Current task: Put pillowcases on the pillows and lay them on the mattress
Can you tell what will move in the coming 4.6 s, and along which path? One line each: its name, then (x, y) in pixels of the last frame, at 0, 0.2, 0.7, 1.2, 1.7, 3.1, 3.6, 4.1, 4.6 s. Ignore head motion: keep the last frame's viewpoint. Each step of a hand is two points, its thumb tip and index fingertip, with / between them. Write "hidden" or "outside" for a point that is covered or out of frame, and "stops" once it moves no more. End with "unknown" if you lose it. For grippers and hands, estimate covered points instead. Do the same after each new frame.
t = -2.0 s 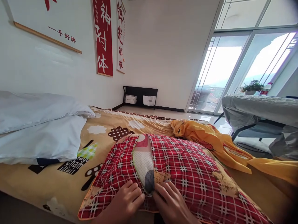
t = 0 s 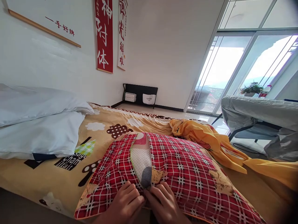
small loose thread: hidden hidden (129, 197) (91, 186) (55, 175) stops
left hand: (141, 200)/(144, 202) (140, 203)/(141, 207) (122, 198)/(124, 203) (64, 164)/(66, 158) (141, 191)/(143, 194) (140, 200)/(145, 193) (139, 199)/(143, 195) (139, 190)/(138, 187) (141, 187)/(142, 188)
right hand: (153, 198)/(145, 191) (153, 204)/(144, 196) (155, 203)/(151, 204) (152, 186)/(151, 193) (147, 186)/(149, 193) (149, 193)/(150, 196) (148, 189)/(149, 194) (145, 190)/(147, 193) (147, 189)/(146, 192)

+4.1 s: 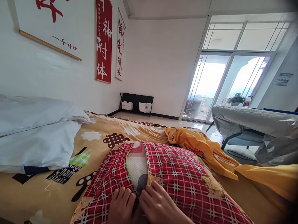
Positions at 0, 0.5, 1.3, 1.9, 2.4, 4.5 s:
left hand: (136, 201)/(135, 198) (138, 197)/(139, 199) (137, 198)/(137, 199) (138, 200)/(139, 204) (135, 206)/(139, 210) (150, 195)/(146, 201)
right hand: (141, 199)/(144, 204) (144, 198)/(143, 202) (150, 200)/(148, 207) (146, 205)/(145, 208) (149, 189)/(143, 194) (161, 156)/(152, 160)

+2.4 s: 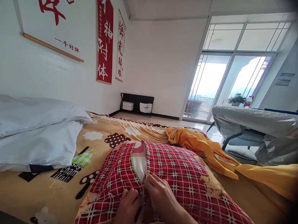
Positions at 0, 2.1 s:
left hand: (136, 204)/(141, 208) (152, 193)/(147, 198)
right hand: (150, 187)/(145, 192) (162, 155)/(154, 159)

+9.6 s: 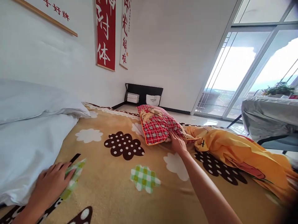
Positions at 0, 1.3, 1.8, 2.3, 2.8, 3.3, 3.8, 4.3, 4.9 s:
pillow in red plaid pillowcase: (158, 124) (170, 128) (170, 128) (170, 128) (170, 128) (170, 128) (170, 128) (170, 128) hidden
yellow rabbit-print pillowcase: (228, 148) hidden outside hidden hidden hidden hidden hidden hidden

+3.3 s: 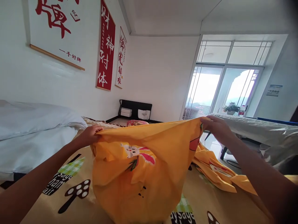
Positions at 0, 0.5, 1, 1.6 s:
yellow rabbit-print pillowcase: (142, 168) (137, 174) (156, 176) (154, 172)
left hand: (102, 136)/(102, 137) (99, 145)/(97, 151) (121, 151)/(120, 156) (107, 132)/(103, 126)
right hand: (199, 119)/(202, 123) (205, 125)/(206, 129) (196, 107)/(200, 115) (231, 119)/(226, 122)

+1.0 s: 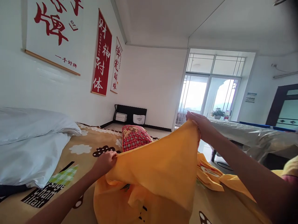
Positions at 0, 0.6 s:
left hand: (118, 156)/(116, 161) (106, 138)/(101, 132)
right hand: (183, 114)/(188, 121) (213, 124)/(210, 126)

